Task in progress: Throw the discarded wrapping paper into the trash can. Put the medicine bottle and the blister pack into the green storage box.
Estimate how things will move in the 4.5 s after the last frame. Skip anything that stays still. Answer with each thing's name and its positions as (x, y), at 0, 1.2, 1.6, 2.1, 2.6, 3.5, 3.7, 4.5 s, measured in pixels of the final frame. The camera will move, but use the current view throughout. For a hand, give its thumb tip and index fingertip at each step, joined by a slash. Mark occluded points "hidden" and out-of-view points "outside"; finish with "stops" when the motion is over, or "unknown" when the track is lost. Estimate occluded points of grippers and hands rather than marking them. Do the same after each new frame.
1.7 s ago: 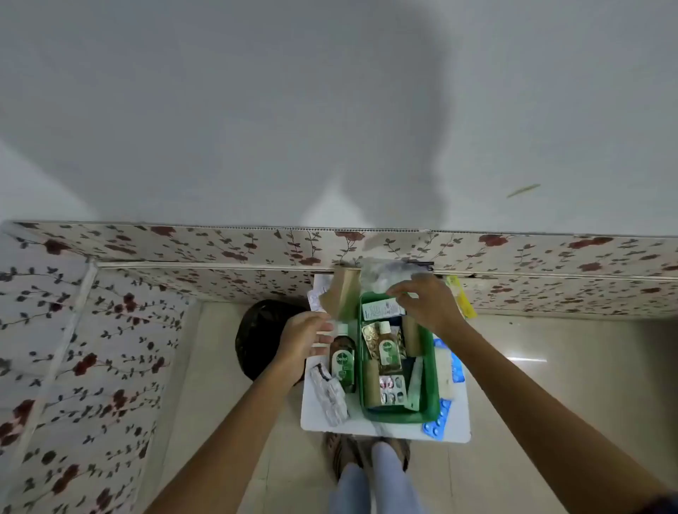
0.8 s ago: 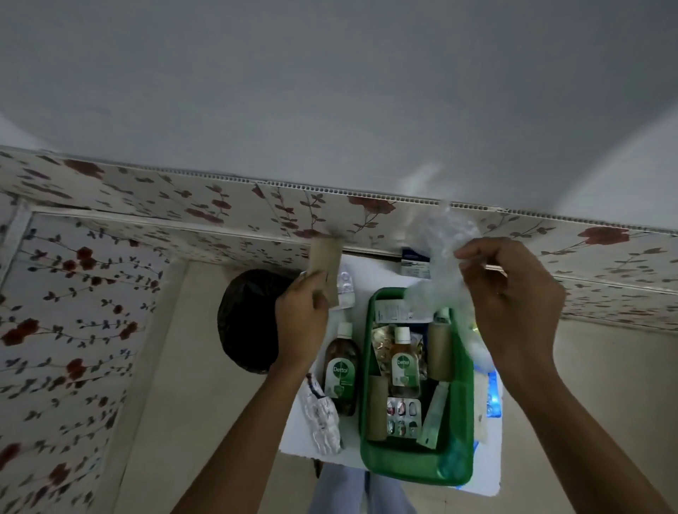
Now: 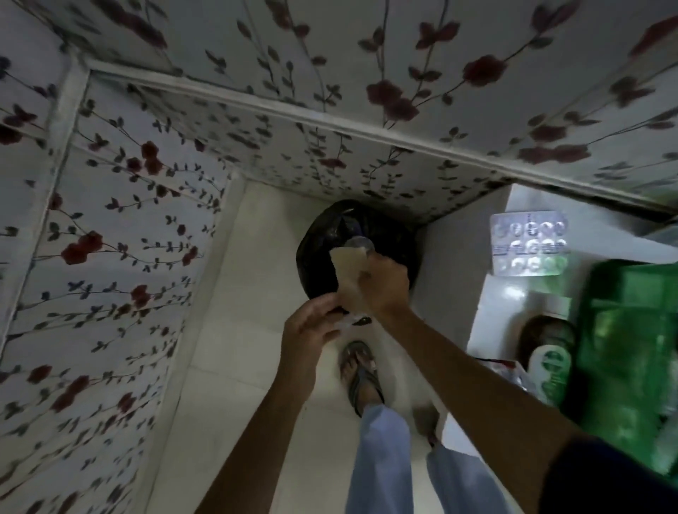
brown wrapping paper: (350, 273) (440, 321) hidden hidden hidden hidden hidden hidden
clear plastic wrapper: (358, 246) (367, 277) (367, 277) hidden hidden hidden hidden hidden
crinkled silver foil pill pack: (511, 374) (511, 374) (508, 401) (557, 408) outside outside stops
blue blister pack: (635, 466) (635, 466) (635, 466) (635, 466) (644, 458) outside outside outside
large Dettol bottle: (548, 355) (548, 355) (548, 355) (548, 355) (548, 355) (523, 339) (521, 338) (588, 358)
left hand: (333, 320)/(341, 296) (460, 375)/(477, 359) (562, 449)/(491, 389) (500, 437)/(504, 442) (675, 462)/outside (547, 367)/(502, 335) (545, 365)/(508, 343) (620, 391)/(605, 354)
right hand: (374, 271)/(365, 262) (599, 361)/(588, 345) outside outside (652, 487)/outside outside outside outside

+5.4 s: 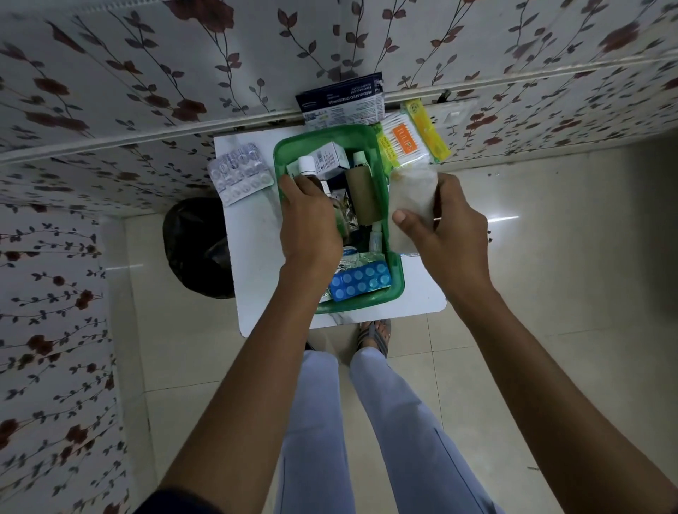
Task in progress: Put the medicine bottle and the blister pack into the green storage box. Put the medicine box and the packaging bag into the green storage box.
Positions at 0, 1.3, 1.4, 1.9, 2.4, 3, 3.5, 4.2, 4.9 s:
large Dettol bottle: (316, 191) (305, 205) stops
white gauze roll: (411, 207) (321, 272) stops
blue blister pack: hidden (406, 224) (408, 225) (343, 234) (312, 249) (318, 241) stops
silver blister pack: (240, 174) (240, 174) (240, 174) (240, 174) (240, 174) (234, 167) (205, 167) (210, 166) (243, 174)
yellow-green cotton swab bag: (409, 139) (409, 139) (409, 139) (409, 139) (409, 139) (397, 135) (405, 143) (369, 151) (333, 174)
left hand: (317, 227)/(301, 180) (292, 240)/(298, 214) (286, 230)/(298, 204) (244, 216)/(257, 196) (228, 215)/(216, 198) (231, 176)/(216, 170) (208, 184)/(197, 168) (204, 181)/(201, 171) (232, 181)/(237, 168)
right hand: (398, 207)/(420, 177) (403, 229)/(418, 192) (406, 224)/(422, 196) (368, 226)/(339, 215) (332, 246)/(317, 227) (399, 116)/(404, 110) (384, 151)/(432, 140) (370, 153)/(400, 118) (342, 195)/(344, 162)

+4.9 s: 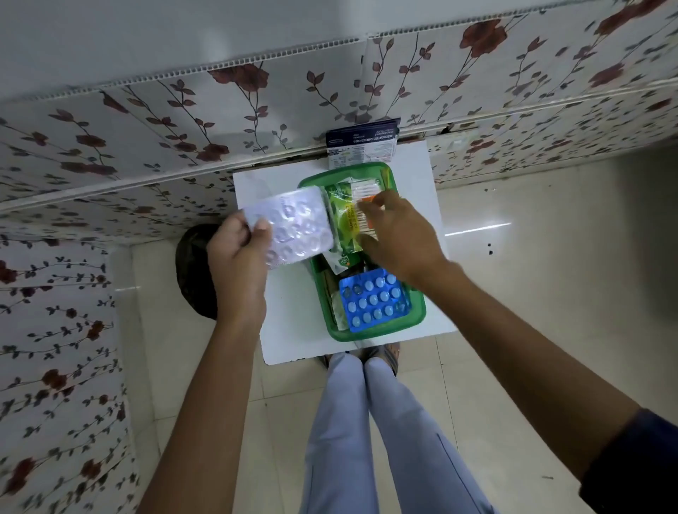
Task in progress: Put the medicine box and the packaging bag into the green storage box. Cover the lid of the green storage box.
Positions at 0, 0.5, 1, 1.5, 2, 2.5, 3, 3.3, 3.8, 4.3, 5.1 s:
silver blister pack: (289, 226) (381, 299) (388, 291) (388, 291) (388, 291) hidden hidden hidden hidden hidden hidden
navy and white dressing packet: (362, 143) (362, 143) (362, 143) (382, 137) (374, 254) (368, 295) (347, 293) (347, 293) (347, 293) hidden hidden
green storage box: (362, 252) (362, 252) (362, 252) (362, 252) (362, 252) (362, 252) (362, 252) (332, 241) (321, 262) (325, 269) (342, 259)
green lid with yellow label: hidden hidden hidden hidden hidden hidden hidden (388, 222) (410, 217) (361, 241) (346, 249)
left hand: (265, 223)/(271, 212) (359, 292)/(350, 266) (309, 206)/(302, 186) (301, 234)/(299, 208) (288, 243)/(291, 218) (316, 262)/(317, 245) (313, 274)/(323, 248) (284, 276)/(286, 241) (280, 292)/(272, 260) (297, 260)/(286, 237) (310, 240)/(311, 231)
right hand: (363, 228)/(363, 196) (416, 236)/(406, 224) (401, 164)/(407, 149) (404, 145)/(409, 147) (397, 252)/(395, 220) (387, 297)/(372, 252) (424, 231)/(424, 212) (394, 251)/(401, 229) (421, 217)/(432, 192) (355, 251)/(371, 214) (356, 246)/(390, 197)

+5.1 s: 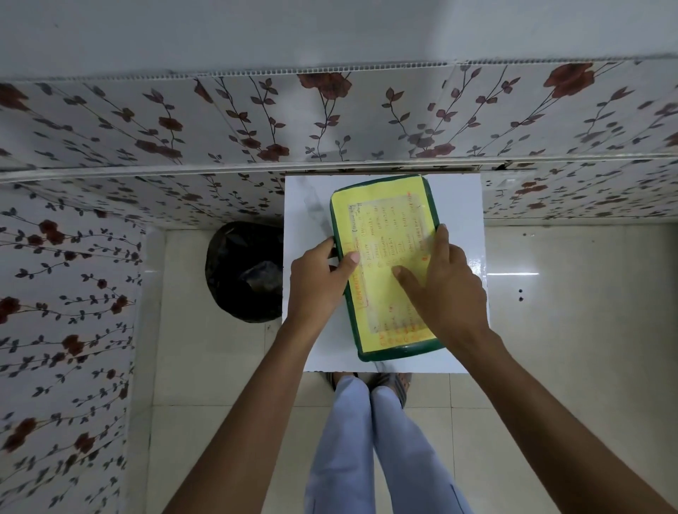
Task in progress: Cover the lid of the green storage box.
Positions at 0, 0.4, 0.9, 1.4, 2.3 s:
green storage box: (383, 276) (390, 274) (396, 272) stops
left hand: (356, 250)/(356, 242) (353, 251)/(353, 245) (360, 237)/(362, 227) (374, 204)/(358, 187) (370, 300)/(358, 271)
right hand: (399, 265)/(442, 222) (405, 261)/(441, 213) (429, 223)/(448, 212) (416, 191)/(427, 186) (420, 300)/(432, 270)

